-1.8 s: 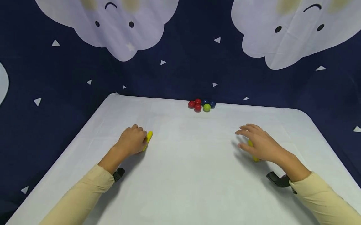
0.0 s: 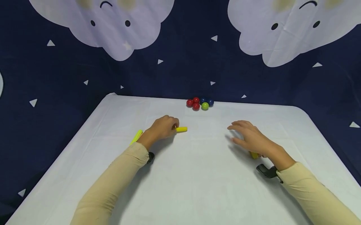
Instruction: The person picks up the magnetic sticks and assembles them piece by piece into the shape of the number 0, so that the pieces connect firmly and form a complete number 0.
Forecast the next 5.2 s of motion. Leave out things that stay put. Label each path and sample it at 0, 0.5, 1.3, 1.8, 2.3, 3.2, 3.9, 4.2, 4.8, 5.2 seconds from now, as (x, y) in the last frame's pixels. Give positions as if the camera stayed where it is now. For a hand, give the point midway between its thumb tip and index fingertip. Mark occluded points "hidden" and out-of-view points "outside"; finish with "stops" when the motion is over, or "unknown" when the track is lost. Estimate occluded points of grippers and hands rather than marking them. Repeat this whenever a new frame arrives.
yellow magnetic stick: (178, 130) (190, 125) (199, 123) (200, 122) (200, 121) (200, 122) (200, 121) (200, 121) (198, 120) (197, 117)
blue magnetic ball: (210, 103) (210, 103) (210, 103) (210, 103) (210, 103) (215, 105) (220, 114) (219, 117) (215, 117) (215, 118)
left hand: (177, 130) (189, 125) (196, 122) (197, 122) (197, 121) (197, 122) (197, 121) (197, 121) (195, 120) (193, 117)
right hand: (231, 134) (229, 131) (227, 123) (222, 110) (216, 102) (217, 105) (219, 114) (218, 116) stops

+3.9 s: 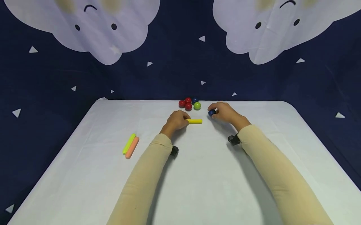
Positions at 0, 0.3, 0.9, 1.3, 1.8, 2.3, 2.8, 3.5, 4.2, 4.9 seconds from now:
blue magnetic ball: (212, 113) (210, 116) (207, 117) stops
red magnetic ball: (182, 104) (182, 104) (182, 104) (182, 104) (182, 104) (182, 104) (182, 104) (182, 103) (176, 106) (171, 114)
left hand: (189, 121) (189, 121) (187, 120) (185, 117) (188, 118) (190, 117) (190, 117) (180, 103) (178, 107) (172, 113)

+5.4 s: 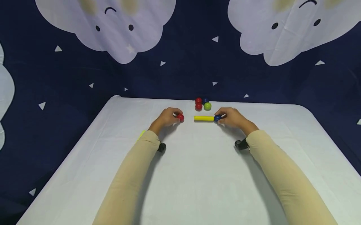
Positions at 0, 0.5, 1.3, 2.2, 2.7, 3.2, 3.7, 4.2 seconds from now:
lime green magnetic stick: (141, 135) (141, 135) (141, 135) (141, 135) (141, 135) (141, 135) (141, 135) (134, 138)
left hand: (181, 118) (183, 117) (187, 117) (186, 115) (171, 111) (145, 122) (143, 132) (138, 133)

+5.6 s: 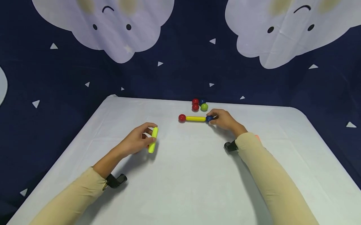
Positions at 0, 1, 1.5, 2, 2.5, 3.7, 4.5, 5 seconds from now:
lime green magnetic stick: (153, 140) (175, 134) (181, 130) stops
left hand: (157, 134) (179, 127) (184, 124) (182, 124) (183, 124) (180, 116) (183, 115) (183, 116)

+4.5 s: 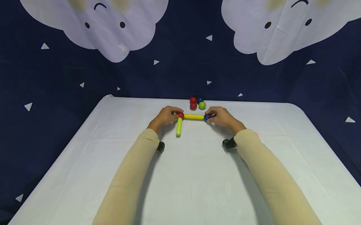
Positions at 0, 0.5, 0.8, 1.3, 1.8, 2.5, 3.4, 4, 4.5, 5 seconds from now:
green magnetic ball: (202, 106) (202, 106) (202, 106) (202, 106) (201, 106) (209, 110) (197, 130) (187, 145) (183, 144) (181, 140)
right hand: (207, 118) (207, 118) (207, 115) (205, 106) (205, 107) (209, 108) (197, 131) (187, 145) (183, 144) (182, 140)

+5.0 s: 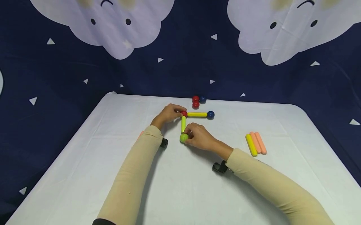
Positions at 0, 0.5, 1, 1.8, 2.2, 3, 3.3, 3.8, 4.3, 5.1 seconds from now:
left hand: (184, 112) (184, 112) (185, 111) (185, 111) (185, 111) (185, 110) (181, 113) (165, 126) (147, 133) (141, 136)
right hand: (185, 138) (185, 138) (185, 136) (226, 135) (246, 136) (250, 141) (246, 141) (230, 135) (202, 119) (185, 113)

